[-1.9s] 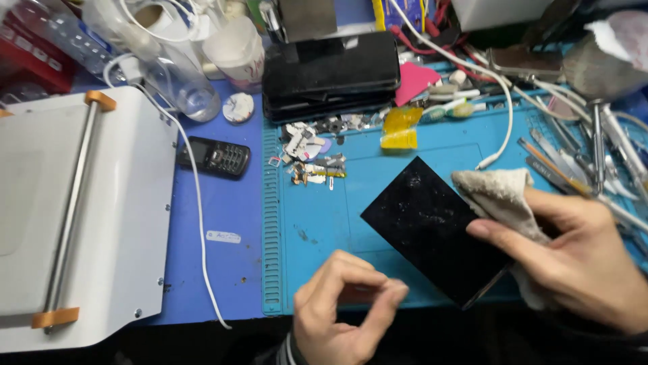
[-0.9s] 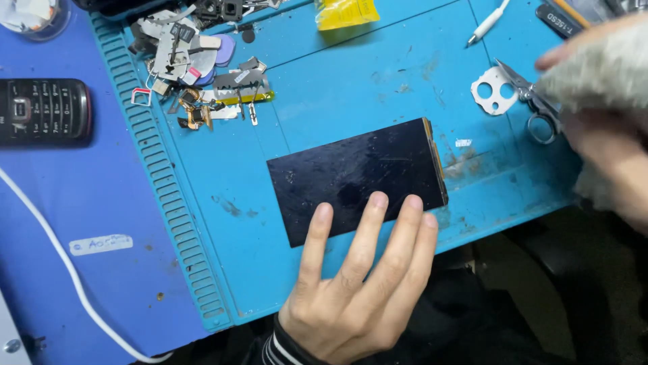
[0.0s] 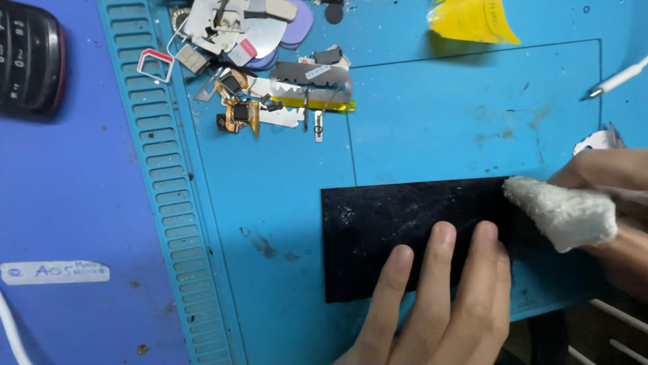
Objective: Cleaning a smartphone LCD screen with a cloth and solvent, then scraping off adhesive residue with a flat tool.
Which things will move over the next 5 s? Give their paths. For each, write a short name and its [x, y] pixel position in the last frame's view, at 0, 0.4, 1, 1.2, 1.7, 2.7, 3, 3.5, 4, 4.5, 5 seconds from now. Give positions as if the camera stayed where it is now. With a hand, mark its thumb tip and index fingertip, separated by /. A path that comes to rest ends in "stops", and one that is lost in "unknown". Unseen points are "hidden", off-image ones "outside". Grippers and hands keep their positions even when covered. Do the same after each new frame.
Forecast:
black smartphone LCD panel: [420, 236] [415, 230] [417, 224] [414, 223] [414, 224] [414, 228] [411, 227] stops
white cleaning cloth: [569, 211] [562, 199] [572, 187] [567, 186] [567, 186] [560, 186] [549, 180] [545, 180] [546, 182] [545, 187] [535, 199]
left hand: [489, 270]/[501, 249] [484, 275]/[494, 240] [478, 269]/[489, 244] [478, 266]/[487, 242] [477, 267]/[485, 241] [476, 263]/[484, 241] [474, 266]/[482, 244] [474, 265]/[481, 245] [469, 263]/[477, 243] [472, 263]/[478, 245] [469, 268]/[476, 246]
right hand: [545, 223]/[537, 215] [532, 207]/[545, 201] [534, 192]/[551, 189] [534, 187]/[545, 189] [530, 193]/[543, 190] [532, 183]/[538, 184] [530, 187]/[541, 180] [526, 189]/[531, 181] [526, 201]/[519, 182] [545, 206]/[516, 173] [509, 213]/[507, 209]

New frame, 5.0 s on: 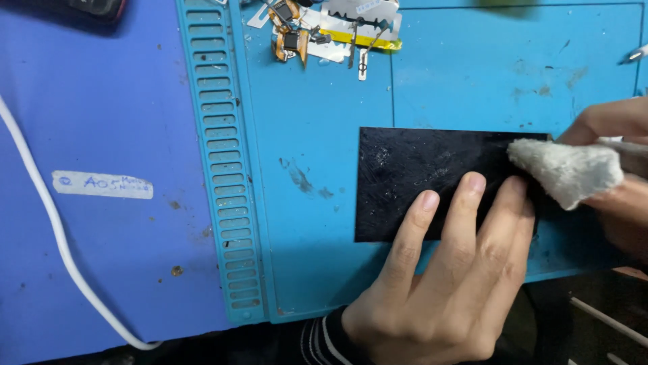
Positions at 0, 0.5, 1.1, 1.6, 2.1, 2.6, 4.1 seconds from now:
black smartphone LCD panel: [450, 187] [453, 184] [451, 188] [454, 192] [455, 190] [453, 187] [470, 202]
white cleaning cloth: [574, 169] [554, 169] [563, 163] [525, 175] [533, 167] [534, 160] [560, 180]
left hand: [514, 223]/[524, 200] [512, 225]/[522, 199] [517, 232]/[527, 201] [521, 243]/[526, 205] [517, 235]/[524, 204] [513, 233]/[522, 202] [555, 235]/[574, 220]
right hand: [545, 182]/[540, 181] [543, 178]/[541, 165] [546, 181]/[538, 171] [519, 190]/[521, 185] [530, 195]/[532, 188] [540, 189]/[534, 179] [584, 212]/[548, 178]

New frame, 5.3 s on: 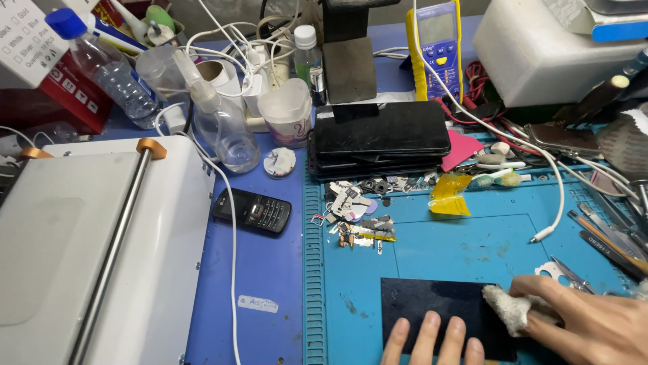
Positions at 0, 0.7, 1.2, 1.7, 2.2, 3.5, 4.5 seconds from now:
white cleaning cloth: [512, 308] [511, 307] [458, 301] [492, 307] [489, 305] [471, 301] [504, 318]
left hand: [477, 339]/[481, 335] [468, 347]/[467, 328] [464, 343]/[464, 330] [463, 339]/[464, 327] [458, 336]/[460, 327] stops
right hand: [548, 322]/[512, 316] [522, 339]/[482, 305] [480, 315]/[459, 296] [517, 312]/[480, 306] [516, 310]/[476, 303] [499, 314]/[469, 301] [530, 335]/[480, 314]

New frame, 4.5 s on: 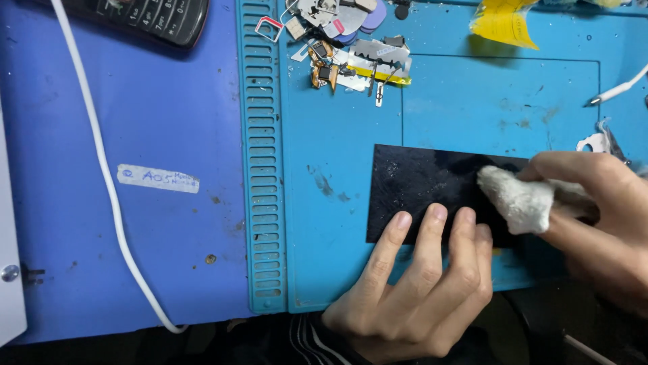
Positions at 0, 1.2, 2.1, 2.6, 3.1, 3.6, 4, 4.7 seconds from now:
black smartphone LCD panel: [449, 197] [450, 199] [448, 195] [453, 196] [464, 195] [498, 205] [505, 203] [528, 210]
white cleaning cloth: [523, 200] [509, 180] [512, 178] [516, 185] [560, 208] outside outside outside
left hand: [472, 231]/[481, 224] [475, 240]/[483, 227] [469, 233]/[479, 221] [473, 238]/[484, 223] [484, 240]/[501, 225] [509, 258]/[539, 239] [504, 268]/[542, 239] [520, 273]/[563, 246]
right hand: [545, 221]/[496, 192] [525, 212]/[501, 191] [519, 214]/[507, 183] [529, 217]/[512, 195] [591, 234]/[580, 217] outside outside outside

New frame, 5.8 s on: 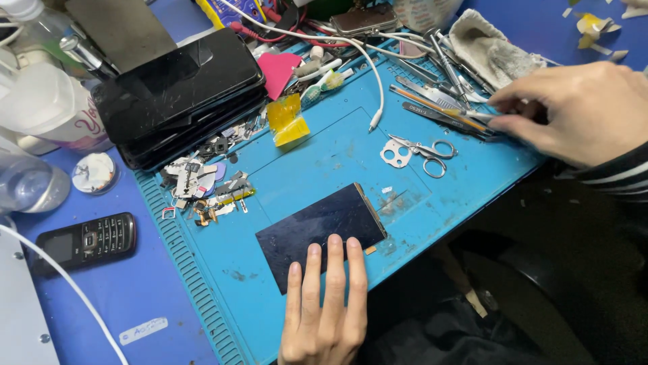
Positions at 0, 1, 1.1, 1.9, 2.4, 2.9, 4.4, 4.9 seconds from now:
black smartphone LCD panel: [321, 237] [319, 237] [319, 236] [309, 250] [321, 250] [325, 252] stops
flat metal scraper tool: hidden hidden hidden [451, 148] [422, 154] [431, 158] [415, 179] [413, 182]
left hand: [353, 270]/[353, 244] [348, 270]/[351, 243] [348, 270]/[350, 243] [339, 277]/[338, 265] [352, 275]/[350, 264] [353, 269]/[350, 261] [363, 266]/[346, 253] [365, 268]/[344, 256]
right hand: [506, 119]/[505, 97] [508, 88]/[503, 73] [505, 89]/[502, 72] [452, 126]/[440, 144] [394, 151]/[385, 158] [397, 160]/[378, 161] [406, 175]/[400, 185] [408, 175]/[401, 185]

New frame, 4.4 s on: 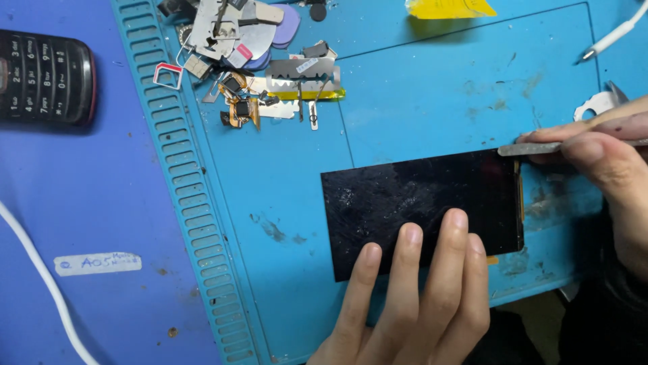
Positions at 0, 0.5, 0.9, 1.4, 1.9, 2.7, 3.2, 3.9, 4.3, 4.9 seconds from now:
black smartphone LCD panel: [425, 213] [415, 215] [416, 217] [417, 215] [416, 217] [415, 217] [419, 215] [418, 214] [415, 214] [412, 215]
flat metal scraper tool: [577, 146] [564, 146] [564, 148] [563, 148] [562, 149] [565, 149] [562, 149] [564, 148] [564, 145] [588, 127]
left hand: [470, 256]/[472, 242] [466, 255]/[462, 241] [466, 256]/[463, 242] [464, 254]/[464, 241] [462, 252]/[462, 241] [463, 258]/[460, 244] [462, 258]/[462, 241] [461, 259]/[460, 241] [464, 260]/[461, 241] [453, 252]/[455, 245]
right hand: [577, 137]/[532, 139] [570, 136]/[533, 139] [567, 139]/[529, 141] [567, 142]/[541, 140] [563, 141]/[527, 147] [565, 138]/[544, 140] [565, 142]/[550, 135] [560, 140]/[520, 148] [560, 137]/[517, 147] [632, 121]/[588, 116]

